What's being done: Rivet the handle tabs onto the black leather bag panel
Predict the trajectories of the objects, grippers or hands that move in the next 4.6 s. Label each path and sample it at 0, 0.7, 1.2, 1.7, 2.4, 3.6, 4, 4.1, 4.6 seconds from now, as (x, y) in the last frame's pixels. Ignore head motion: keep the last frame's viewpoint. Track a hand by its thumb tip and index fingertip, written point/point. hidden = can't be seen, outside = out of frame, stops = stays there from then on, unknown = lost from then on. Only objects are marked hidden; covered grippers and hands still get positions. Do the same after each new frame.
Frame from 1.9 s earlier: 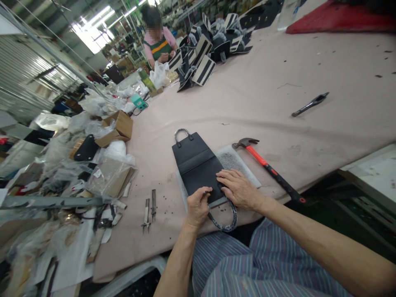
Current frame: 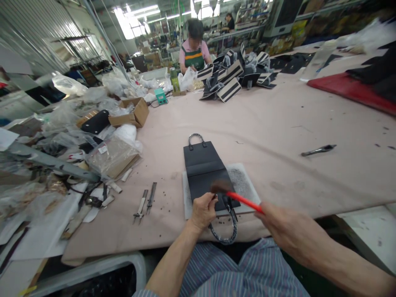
black leather bag panel with handles: (206, 173) (206, 173) hidden hidden (210, 178) (170, 255) outside outside outside
claw hammer with red and black handle: (251, 205) (275, 189) stops
small metal punch: (215, 196) (214, 195) (194, 187) (177, 180) (174, 194) stops
right hand: (267, 211)/(275, 220) (247, 191)/(244, 180) unknown

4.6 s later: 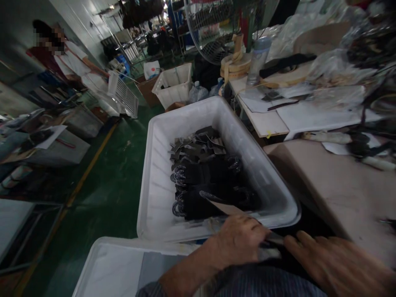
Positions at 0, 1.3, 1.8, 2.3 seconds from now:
black leather bag panel with handles: (272, 239) (213, 195) hidden hidden
left hand: (264, 245)/(274, 235) (200, 198)/(199, 189) unknown
right hand: (320, 260)/(284, 241) (276, 206)/(267, 193) outside unknown

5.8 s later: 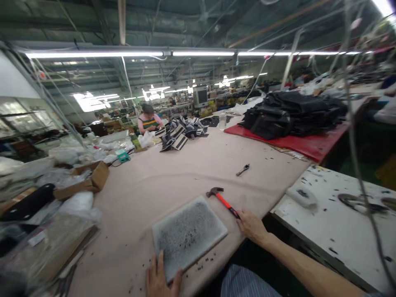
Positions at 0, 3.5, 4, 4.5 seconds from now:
dark metal pronged tool: hidden (116, 267) outside outside
left hand: (174, 268)/(162, 253) (177, 264)/(174, 253) unknown
right hand: (239, 219)/(238, 218) (107, 274)/(115, 270) outside (45, 288)/(62, 287)

